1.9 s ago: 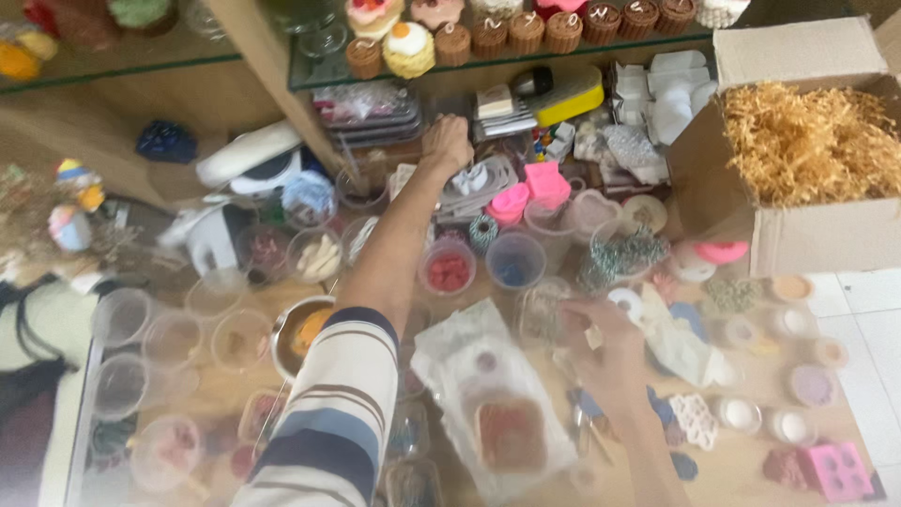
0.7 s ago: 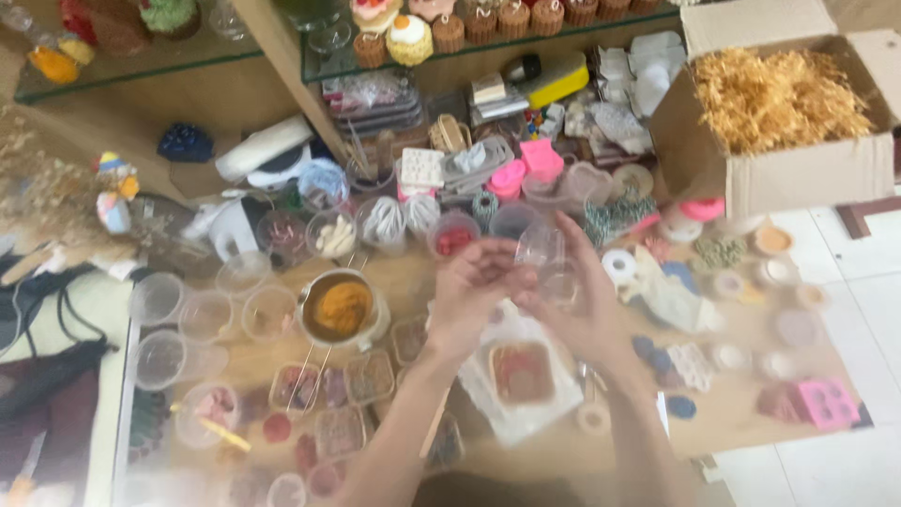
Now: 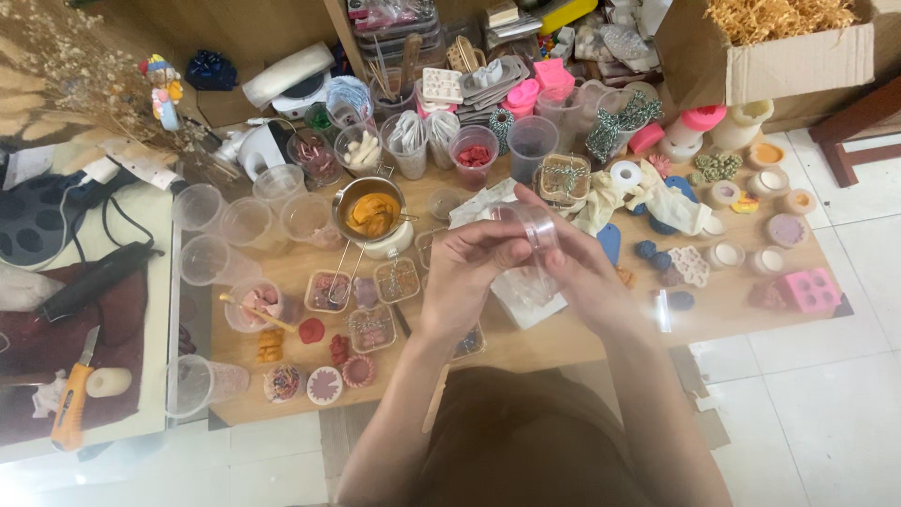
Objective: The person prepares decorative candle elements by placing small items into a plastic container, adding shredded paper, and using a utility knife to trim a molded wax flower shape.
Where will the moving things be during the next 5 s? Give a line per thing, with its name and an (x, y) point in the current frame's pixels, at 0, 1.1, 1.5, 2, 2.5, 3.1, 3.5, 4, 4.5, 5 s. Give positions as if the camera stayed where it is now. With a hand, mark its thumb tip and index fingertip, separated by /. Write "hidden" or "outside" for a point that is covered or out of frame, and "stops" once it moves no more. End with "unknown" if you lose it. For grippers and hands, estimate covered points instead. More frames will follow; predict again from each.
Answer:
clear plastic lid: (525, 232) (534, 248) (533, 251) (529, 243) (528, 270) (536, 297) (526, 308) (520, 299) (524, 286) (538, 310)
clear plastic lid: (532, 231) (541, 244) (539, 246) (534, 240) (532, 269) (540, 298) (529, 305) (526, 295) (539, 284) (640, 245)
left hand: (523, 247)/(528, 230) (532, 267)/(539, 251) (529, 266)/(538, 250) (525, 261)/(533, 257) (520, 260)/(519, 265) (543, 307)/(535, 301) (540, 315)/(528, 308) (543, 314)/(531, 308) (530, 306)/(521, 309) (529, 315)/(526, 316)
right hand: (558, 254)/(521, 203) (563, 245)/(517, 209) (563, 247)/(515, 216) (541, 253)/(524, 205) (546, 246)/(515, 238) (547, 320)/(524, 257) (550, 325)/(521, 263) (561, 314)/(531, 257) (564, 289)/(547, 244) (635, 225)/(638, 210)

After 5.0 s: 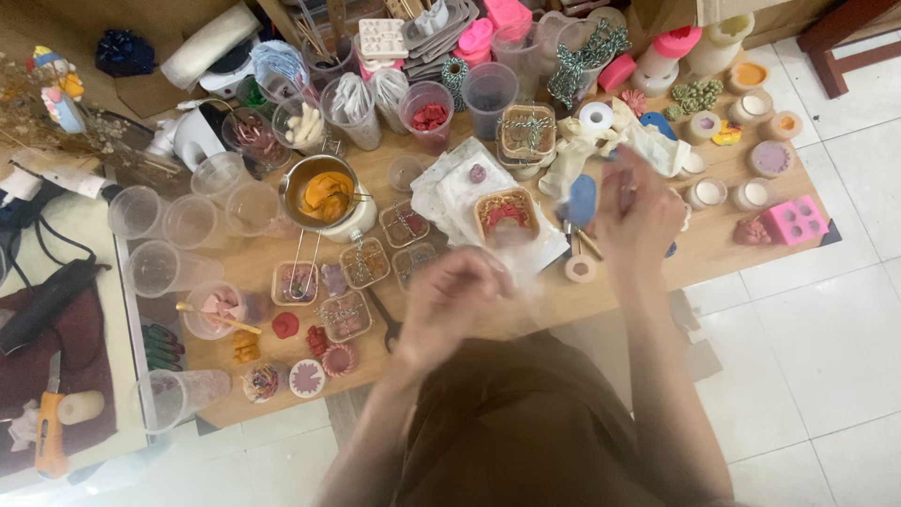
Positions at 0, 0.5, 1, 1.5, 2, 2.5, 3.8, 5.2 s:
clear plastic lid: (507, 286) (487, 238) (501, 229) (500, 228) (500, 228) (502, 228) (512, 216) (512, 216)
clear plastic lid: (617, 193) (615, 213) (614, 230) stops
left hand: (496, 295)/(491, 299) (450, 232)/(454, 234) (463, 220)/(468, 226) (473, 218)/(475, 217) (477, 217)/(478, 217) (487, 234)/(476, 228) (544, 80)/(540, 62) outside/(322, 1)
right hand: (606, 177)/(609, 160) (533, 243)/(538, 173) (507, 266)/(499, 185) (508, 256)/(491, 190) (507, 255)/(491, 192) (509, 256)/(491, 191) (590, 71)/(584, 57) (578, 82)/(579, 58)

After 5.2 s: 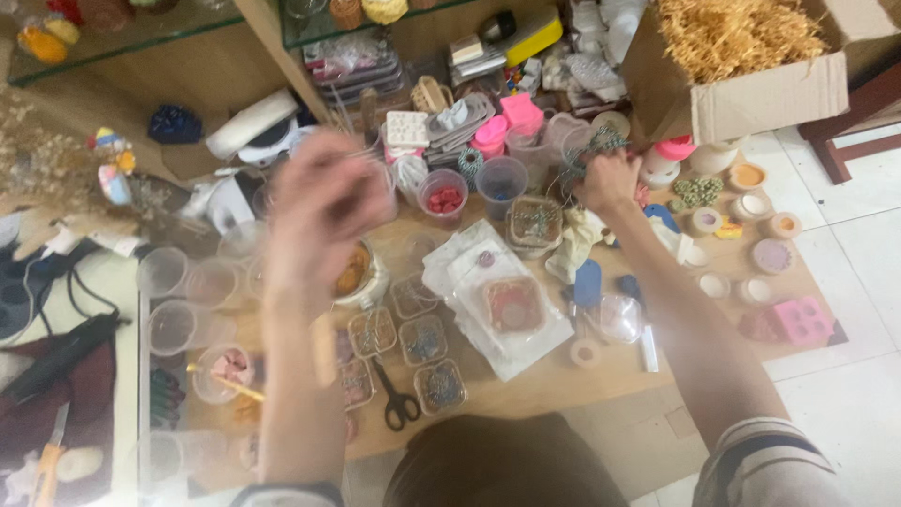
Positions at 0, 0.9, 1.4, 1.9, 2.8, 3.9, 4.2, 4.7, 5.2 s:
clear plastic lid: (514, 306) (514, 306) (514, 306) (514, 306) (477, 225) (502, 232) (502, 240) (471, 269) (476, 269)
square container with red wax flower and shredded paper: (514, 308) (514, 308) (514, 308) (514, 308) (476, 221) (501, 227) (502, 237) (471, 266) (476, 264)
length of green and white twine: (570, 176) (540, 277) (513, 292) (509, 318) (478, 211) (491, 220) (493, 229) (472, 253) (476, 246)
left hand: (351, 168)/(355, 173) (457, 275)/(460, 270) (465, 299)/(468, 295) (514, 365)/(515, 361) (439, 252)/(480, 238) (416, 265)/(412, 275) (429, 297)/(441, 243) (486, 318)/(466, 250) (491, 320)/(472, 252)
right hand: (581, 187)/(583, 166) (673, 230)/(669, 235) (546, 287)/(543, 283) (510, 286)/(510, 282) (523, 199)/(528, 210) (542, 218)/(519, 207) (535, 223)/(522, 210) (552, 251)/(516, 251) (504, 292)/(493, 271)

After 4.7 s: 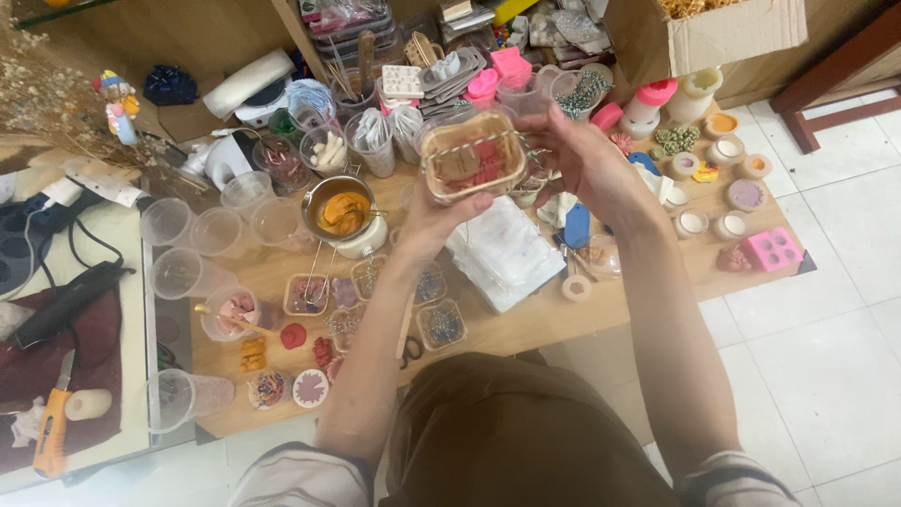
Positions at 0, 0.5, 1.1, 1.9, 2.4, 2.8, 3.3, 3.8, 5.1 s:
clear plastic lid: (473, 156) (479, 150) (496, 155) (504, 209) (502, 224) (506, 238) stops
square container with red wax flower and shredded paper: (473, 154) (479, 146) (496, 151) (504, 205) (501, 222) (506, 237) stops
length of green and white twine: (474, 141) (477, 137) (495, 142) (506, 208) (500, 225) (508, 240) (504, 243) (517, 235) (534, 206)
left hand: (488, 201)/(467, 150) (493, 199)/(474, 147) (516, 206)/(489, 148) (492, 252)/(480, 171) (472, 225)/(472, 200) (478, 239)/(470, 237) (452, 232)/(447, 237) (507, 264)/(482, 263) (541, 220)/(547, 200)
right hand: (548, 124)/(514, 138) (503, 182)/(493, 165) (488, 206)/(484, 191) (532, 204)/(522, 205) (521, 219)/(525, 231) (523, 239)/(539, 259) (517, 244)/(542, 264) (531, 235)/(572, 247) (550, 203)/(556, 192)

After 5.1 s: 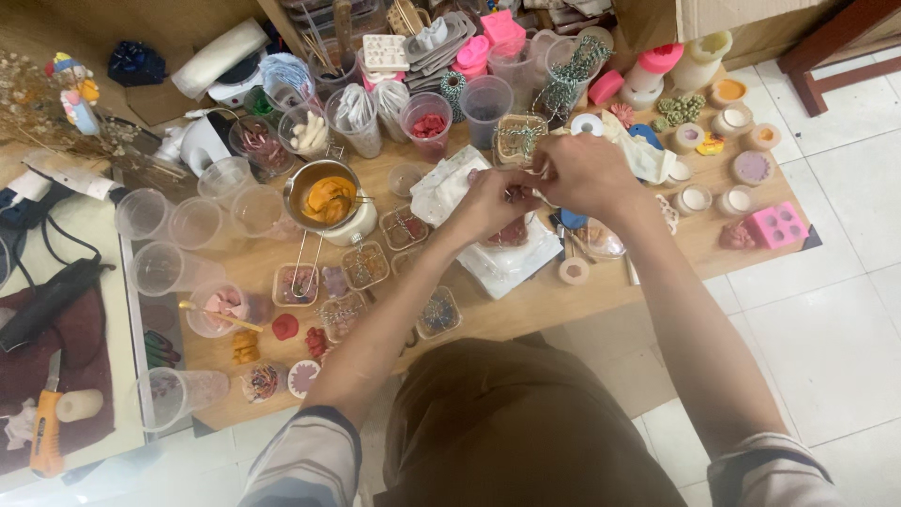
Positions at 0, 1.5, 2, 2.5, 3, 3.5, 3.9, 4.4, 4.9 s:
length of green and white twine: (525, 190) (516, 199) (496, 216) (495, 212) (488, 214) (491, 216) (498, 217) (512, 213) (512, 219)
left hand: (533, 205)/(539, 184) (495, 212)/(504, 201) (472, 216)/(473, 216) (462, 205)/(465, 201) (461, 211)/(454, 196) (409, 225)/(405, 208) (466, 216)/(472, 202) (504, 223)/(501, 221) (500, 215)/(502, 207)
right hand: (543, 188)/(548, 175) (511, 178)/(505, 180) (539, 168)/(533, 176) (514, 206)/(523, 207) (502, 215)/(528, 208) (500, 219)/(531, 208) (507, 217)/(534, 207) (515, 220)/(536, 205) (564, 180)/(567, 163)

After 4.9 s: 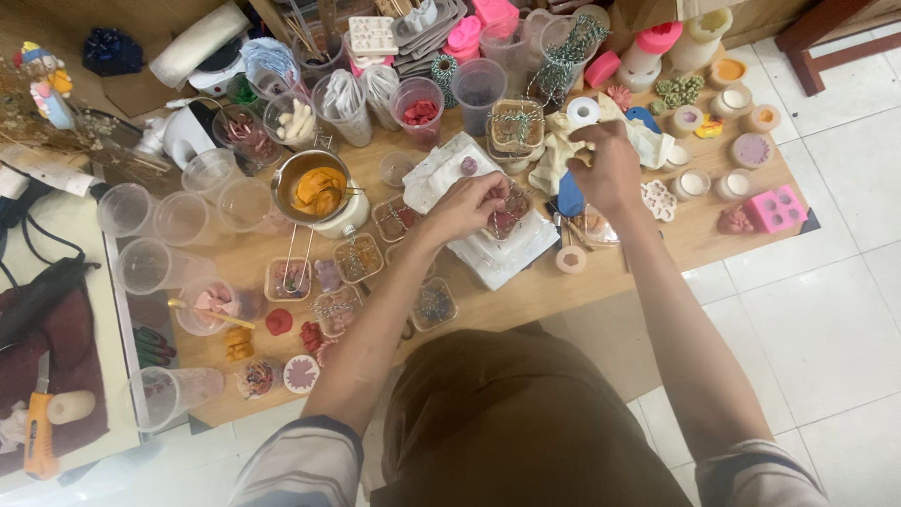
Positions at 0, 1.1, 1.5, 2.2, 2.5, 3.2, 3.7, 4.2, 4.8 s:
left hand: (501, 202)/(502, 194) (497, 199)/(506, 187) (505, 199)/(504, 199) (505, 197)/(496, 202) (502, 204)/(496, 202) (498, 202)/(498, 197) (500, 224)/(499, 216) (410, 235)/(368, 213) (388, 254)/(354, 229)
right hand: (566, 165)/(569, 147) (511, 195)/(514, 179) (512, 202)/(514, 198) (513, 201)/(515, 197) (511, 207)/(511, 191) (510, 188)/(513, 197) (525, 178)/(530, 179) (575, 170)/(575, 176) (559, 178)/(557, 182)

